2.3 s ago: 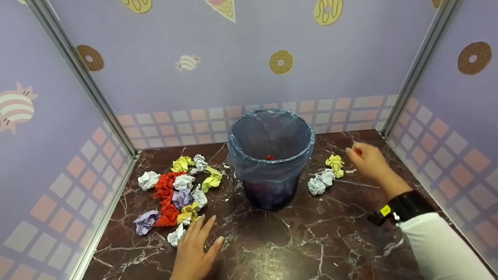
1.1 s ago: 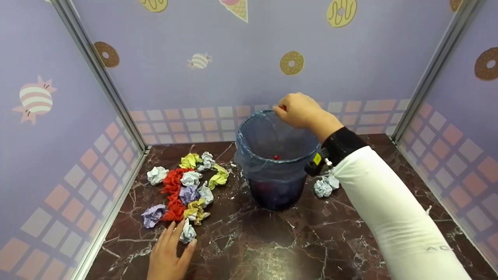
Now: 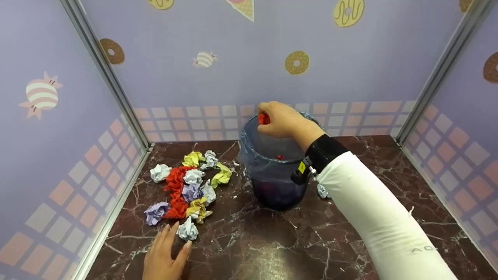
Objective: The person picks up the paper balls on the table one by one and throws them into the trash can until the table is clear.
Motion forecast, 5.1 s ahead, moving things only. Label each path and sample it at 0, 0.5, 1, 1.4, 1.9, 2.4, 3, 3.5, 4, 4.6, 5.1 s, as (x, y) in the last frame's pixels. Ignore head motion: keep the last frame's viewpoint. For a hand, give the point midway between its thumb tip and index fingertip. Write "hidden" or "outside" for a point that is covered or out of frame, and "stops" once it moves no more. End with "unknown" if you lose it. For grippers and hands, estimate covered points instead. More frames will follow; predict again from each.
yellow paper ball: (345, 168) (345, 168) (345, 168) (345, 168) (344, 169) (360, 178) hidden hidden hidden hidden (381, 169)
left hand: (182, 227) (182, 228) (201, 225) (237, 226) (256, 226) (260, 227) (263, 228) (263, 231) (262, 233) (249, 230) (230, 223)
right hand: (259, 123) (258, 117) (301, 106) (328, 124) (340, 162) (354, 177) (365, 184) (365, 190) (368, 192) (368, 193) (371, 167)

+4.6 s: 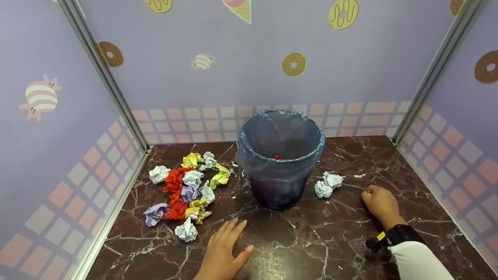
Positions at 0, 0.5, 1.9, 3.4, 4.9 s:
yellow paper ball: hidden (378, 168) (280, 112) (274, 188) (274, 188)
left hand: (248, 229) (229, 223) (181, 229) (187, 229) (252, 226)
right hand: (366, 192) (368, 166) (272, 115) (281, 109) (327, 172)

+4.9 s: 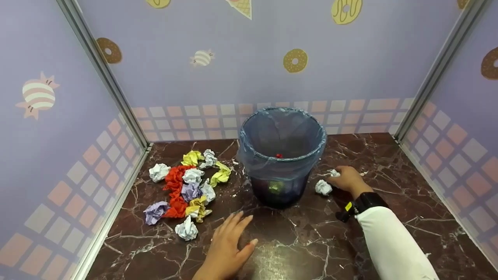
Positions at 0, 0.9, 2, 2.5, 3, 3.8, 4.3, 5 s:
pale blue paper ball: (334, 173) (352, 187) hidden (361, 184) (365, 137) (326, 87) (285, 92) (273, 111)
left hand: (252, 225) (271, 227) (262, 227) (254, 226) (233, 224) (193, 224) (180, 228) (177, 230)
right hand: (328, 170) (350, 184) (351, 188) (357, 183) (357, 139) (320, 90) (281, 98) (268, 114)

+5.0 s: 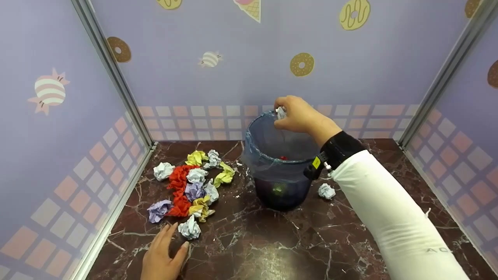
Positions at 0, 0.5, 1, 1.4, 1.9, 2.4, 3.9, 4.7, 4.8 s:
pale blue paper ball: (327, 191) (327, 191) (327, 191) (327, 191) (327, 191) (325, 189) (343, 198) (359, 183) (363, 178)
left hand: (180, 229) (181, 229) (187, 227) (204, 226) (230, 229) (261, 235) (271, 233) (261, 227) (259, 226)
right hand: (274, 116) (270, 118) (291, 108) (321, 104) (325, 139) (320, 181) (340, 198) (357, 184) (360, 178)

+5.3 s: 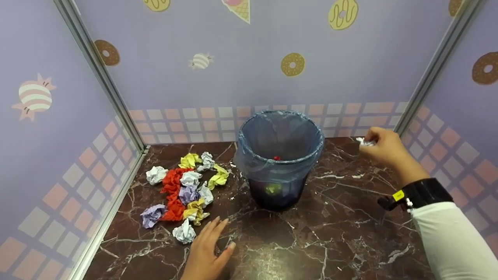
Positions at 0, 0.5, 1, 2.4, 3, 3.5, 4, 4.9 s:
pale blue paper ball: (365, 142) (343, 113) (297, 107) (271, 158) stops
left hand: (228, 228) (210, 236) (198, 240) (196, 242) (193, 236) (196, 223) (195, 228) (182, 237)
right hand: (360, 144) (339, 116) (295, 109) (259, 117) (267, 126) (301, 143) (321, 175) (300, 213)

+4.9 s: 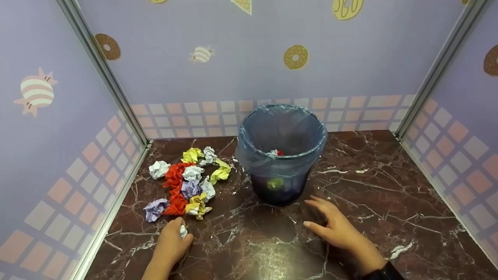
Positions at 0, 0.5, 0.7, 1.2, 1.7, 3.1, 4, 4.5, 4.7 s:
pale blue paper ball: (183, 231) (181, 232) (180, 232) (189, 211) (212, 158) (284, 118) (292, 154) stops
left hand: (184, 231) (183, 231) (182, 232) (189, 211) (214, 161) (283, 118) (277, 102) (221, 109) (199, 122)
right hand: (302, 208) (289, 214) (286, 215) (286, 205) (320, 193) (374, 205) (361, 204) (334, 197) (321, 199)

